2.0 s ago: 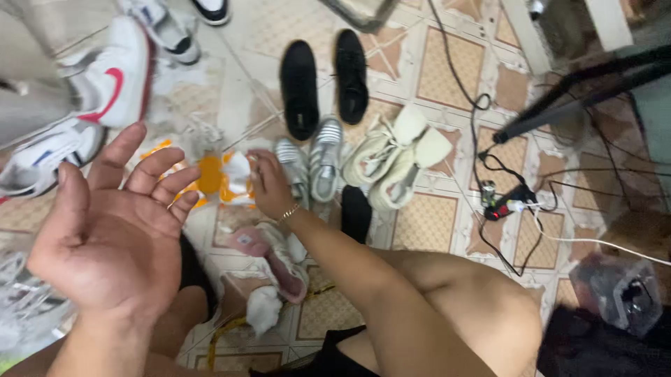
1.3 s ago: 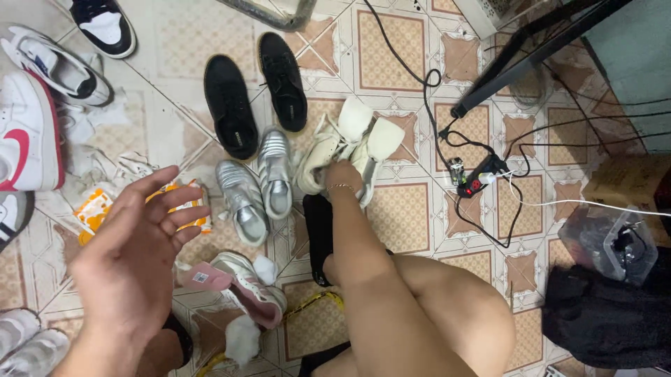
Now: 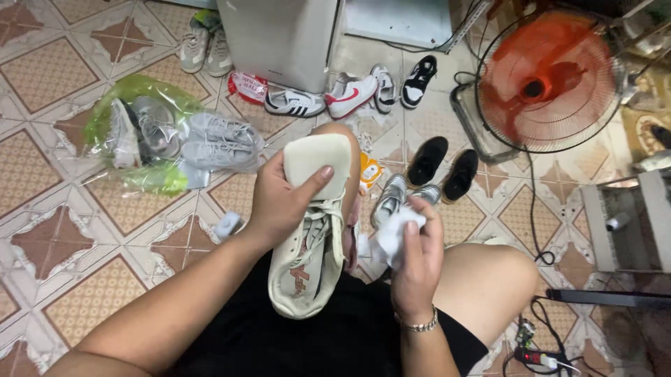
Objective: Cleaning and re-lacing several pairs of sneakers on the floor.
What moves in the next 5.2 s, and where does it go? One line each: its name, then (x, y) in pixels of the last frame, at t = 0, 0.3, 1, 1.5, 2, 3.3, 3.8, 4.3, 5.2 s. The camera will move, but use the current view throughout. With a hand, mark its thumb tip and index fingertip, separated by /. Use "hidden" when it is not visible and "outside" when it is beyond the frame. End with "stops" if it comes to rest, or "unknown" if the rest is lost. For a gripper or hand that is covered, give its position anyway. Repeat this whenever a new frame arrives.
cream lace-up sneaker: (309, 230) (289, 240) (364, 165) (378, 194) (394, 199) (402, 200) (404, 206) (405, 200) (404, 199)
white wet wipe: (396, 232) (339, 163) (416, 174) (372, 155) (376, 161) (378, 161) (367, 175) (368, 164) (386, 159)
left hand: (327, 170)/(323, 155) (329, 179)/(326, 156) (341, 164)/(339, 133) (353, 176)/(361, 159) (350, 180)/(358, 168) (346, 188)/(356, 173) (348, 200)/(362, 185) (346, 187)/(355, 162) (345, 187)/(354, 178)
right hand: (406, 223)/(404, 204) (344, 175)/(353, 152) (422, 170)/(440, 158) (372, 165)/(375, 152) (369, 172)/(367, 156) (371, 161)/(373, 153) (357, 182)/(350, 166) (368, 159)/(372, 148) (377, 161)/(379, 155)

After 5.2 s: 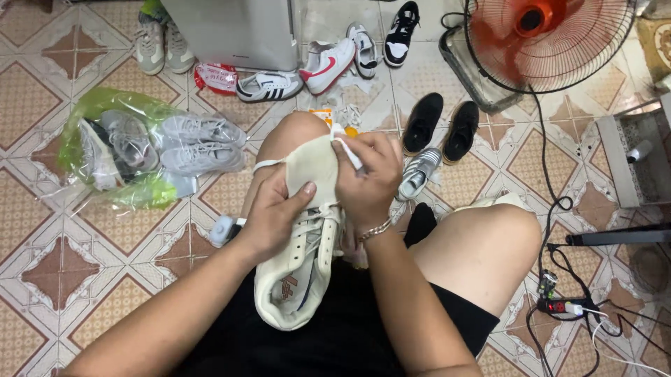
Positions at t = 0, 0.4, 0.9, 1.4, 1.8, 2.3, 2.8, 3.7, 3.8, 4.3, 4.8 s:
cream lace-up sneaker: (300, 237) (295, 240) (288, 237) (291, 239) (292, 238) (286, 243) (281, 245) (291, 215) (291, 214) (299, 185) (283, 185)
white wet wipe: (346, 149) (325, 167) (315, 174) (313, 178) (325, 170) (302, 190) (283, 188) (381, 179) (386, 184) (352, 209) (353, 213)
left hand: (312, 186)/(322, 174) (280, 157)/(300, 170) (272, 143)/(326, 132) (272, 151)/(329, 143) (270, 150)/(332, 145) (264, 149)/(326, 144) (258, 149)/(319, 139) (242, 135)/(305, 125) (251, 140)/(292, 120) (283, 221)/(287, 154) (257, 217)/(280, 176)
right hand: (337, 153)/(338, 146) (326, 169)/(323, 156) (309, 170)/(309, 158) (312, 173)/(306, 162) (313, 181)/(305, 172) (294, 192)/(286, 178) (304, 196)/(284, 176) (369, 170)/(367, 169) (391, 177)/(383, 182) (325, 222)/(344, 201) (333, 220)/(353, 211)

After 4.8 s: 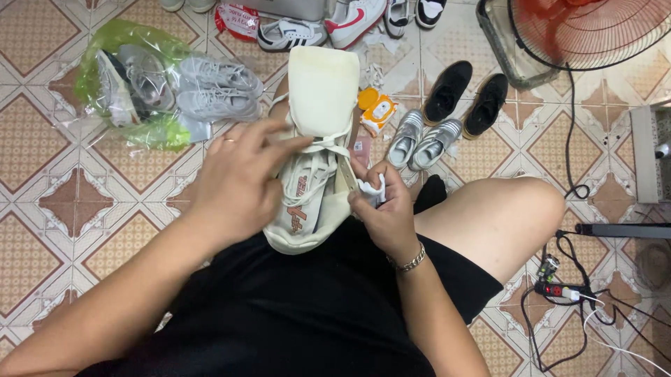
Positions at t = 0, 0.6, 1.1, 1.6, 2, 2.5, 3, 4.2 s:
cream lace-up sneaker: (315, 155) (310, 146) (365, 140) (581, 153) (485, 187) (492, 168) stops
white wet wipe: (372, 190) (356, 186) (399, 189) (613, 183) (524, 165) (455, 150) hidden hidden
white sneaker with black stripes and blue tongue label: (396, 17) (396, 17) (396, 17) (396, 17) (396, 17) (396, 17) outside (306, 111)
left hand: (272, 183)/(301, 142) (296, 190)/(280, 178) (376, 213)/(382, 158) (311, 164)/(327, 137) (287, 132)/(283, 114) (295, 132)/(298, 118) (275, 124)/(275, 113) (288, 193)/(233, 102)
right hand: (350, 195)/(372, 188) (308, 224)/(345, 151) (373, 200)/(388, 172) (579, 185)/(608, 170) (493, 202)/(508, 200) (448, 149)/(457, 148) (381, 64)/(379, 42) (295, 244)/(289, 228)

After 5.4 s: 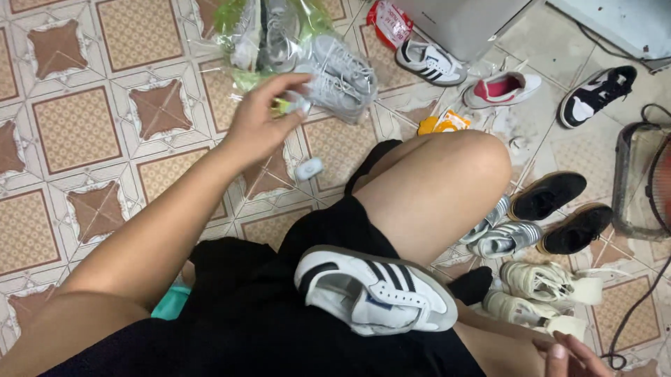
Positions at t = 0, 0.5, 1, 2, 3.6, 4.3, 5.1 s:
large white cotton wad: (361, 239) (361, 239) (374, 246) (485, 179) (370, 112) stops
small white cotton piece: hidden hidden hidden outside hidden (430, 250) (418, 243)
translucent plastic bottle with blue label: (308, 169) hidden hidden hidden (299, 185) (372, 212) (331, 174)
left hand: (303, 116)/(310, 83) (367, 198)/(378, 193) (386, 177)/(394, 168) (481, 191)/(485, 172) (311, 192)/(300, 181) (381, 223)/(372, 205) (376, 222)/(390, 222)
right hand: (559, 350)/(566, 346) (639, 343)/(600, 309) (378, 254)/(376, 250) outside unknown

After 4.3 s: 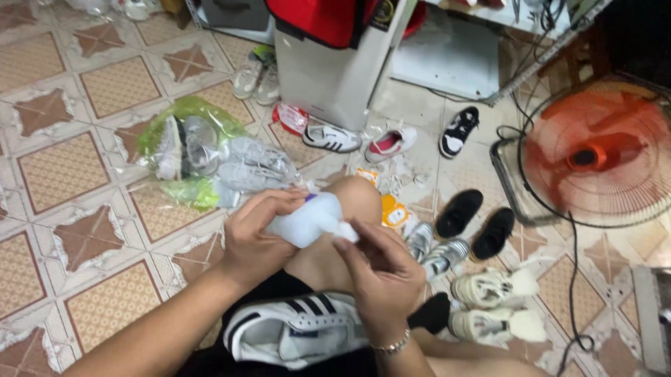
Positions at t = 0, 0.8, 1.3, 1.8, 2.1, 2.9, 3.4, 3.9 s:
white sneaker with black stripes and blue tongue label: (299, 329) (299, 329) (299, 329) (299, 329) (299, 329) (343, 275) (357, 282) (359, 284)
small white cotton piece: (347, 232) (342, 234) (393, 243) (437, 261) (414, 252) (447, 269) (462, 278) (454, 295)
translucent plastic bottle with blue label: (304, 220) (268, 193) (260, 183) (229, 225) (240, 224) (252, 235) stops
left hand: (310, 222)/(298, 206) (301, 213)/(308, 208) (277, 196)/(258, 178) (235, 231)/(223, 221) (246, 232)/(230, 204) (366, 273)/(351, 278) (412, 294)/(416, 288) (410, 302)/(415, 287)
right hand: (342, 244)/(358, 221) (333, 242)/(353, 215) (390, 247)/(401, 227) (434, 260)/(441, 255) (409, 253)/(417, 244) (440, 262)/(450, 254) (455, 275)/(467, 267) (448, 294)/(459, 288)

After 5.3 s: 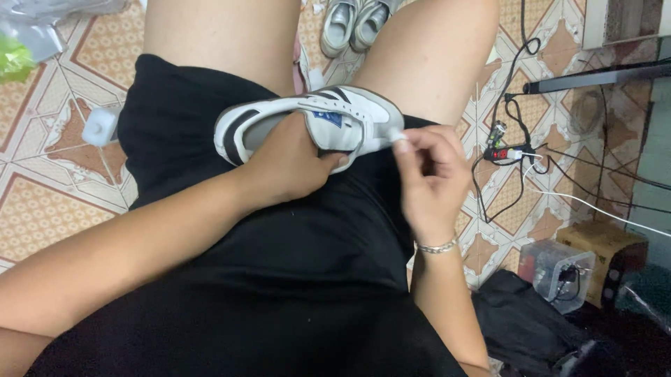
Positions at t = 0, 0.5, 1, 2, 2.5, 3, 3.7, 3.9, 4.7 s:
white sneaker with black stripes and blue tongue label: (309, 128) (311, 130) (313, 132) (319, 116) (318, 121) (323, 119) (322, 121) (320, 124) (301, 122)
small white cotton piece: (395, 136) (353, 154) (378, 145) (365, 135) (372, 139) (336, 138) (329, 141) (346, 137) (411, 138)
left hand: (347, 159)/(350, 132) (346, 159)/(347, 138) (349, 175)/(358, 144) (316, 99)/(360, 114) (315, 95)/(360, 106) (294, 76)/(366, 94) (316, 89)/(368, 110) (313, 90)/(369, 109) (322, 106)/(341, 113)
right hand: (398, 143)/(399, 139) (355, 154)/(355, 151) (388, 143)/(391, 141) (368, 134)/(372, 135) (370, 135)/(374, 136) (356, 133)/(359, 134) (344, 136)/(350, 140) (353, 134)/(357, 137) (416, 141)/(410, 137)

